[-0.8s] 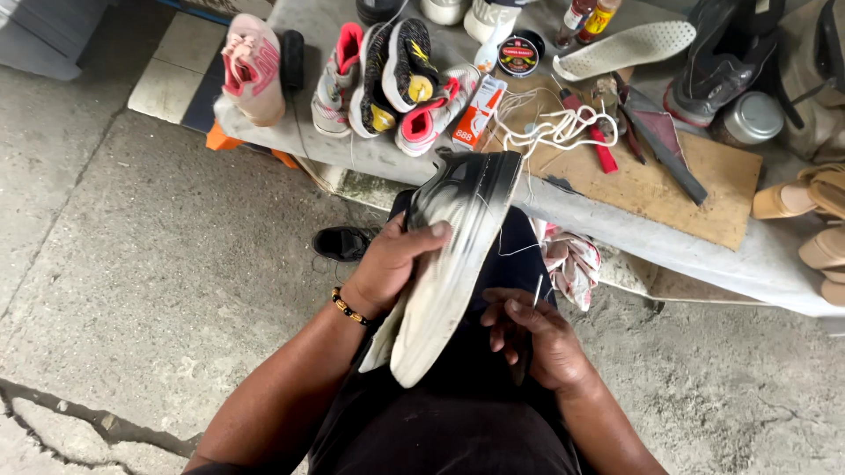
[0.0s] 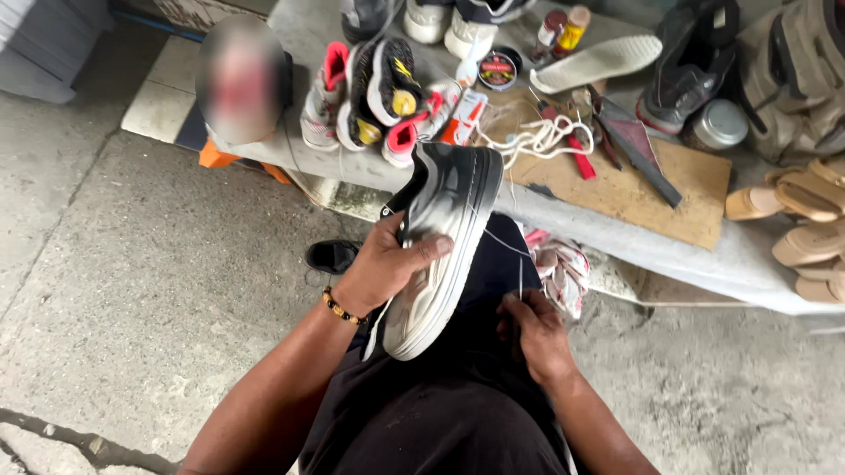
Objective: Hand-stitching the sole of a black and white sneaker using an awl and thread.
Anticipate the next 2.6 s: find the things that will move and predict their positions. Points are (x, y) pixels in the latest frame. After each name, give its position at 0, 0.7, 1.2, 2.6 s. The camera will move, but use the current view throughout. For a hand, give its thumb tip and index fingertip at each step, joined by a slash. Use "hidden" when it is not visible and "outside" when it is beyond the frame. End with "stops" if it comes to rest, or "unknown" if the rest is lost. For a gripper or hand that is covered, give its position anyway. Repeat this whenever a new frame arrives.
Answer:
black and white sneaker: (440, 245) (467, 243) (463, 246) (468, 233)
left hand: (457, 243)/(447, 237) (481, 244)/(473, 244) (473, 237)/(463, 239) (463, 229)/(442, 200)
right hand: (510, 297)/(502, 307) (491, 319)/(494, 313) (494, 319)/(490, 301) (512, 307)/(495, 296)

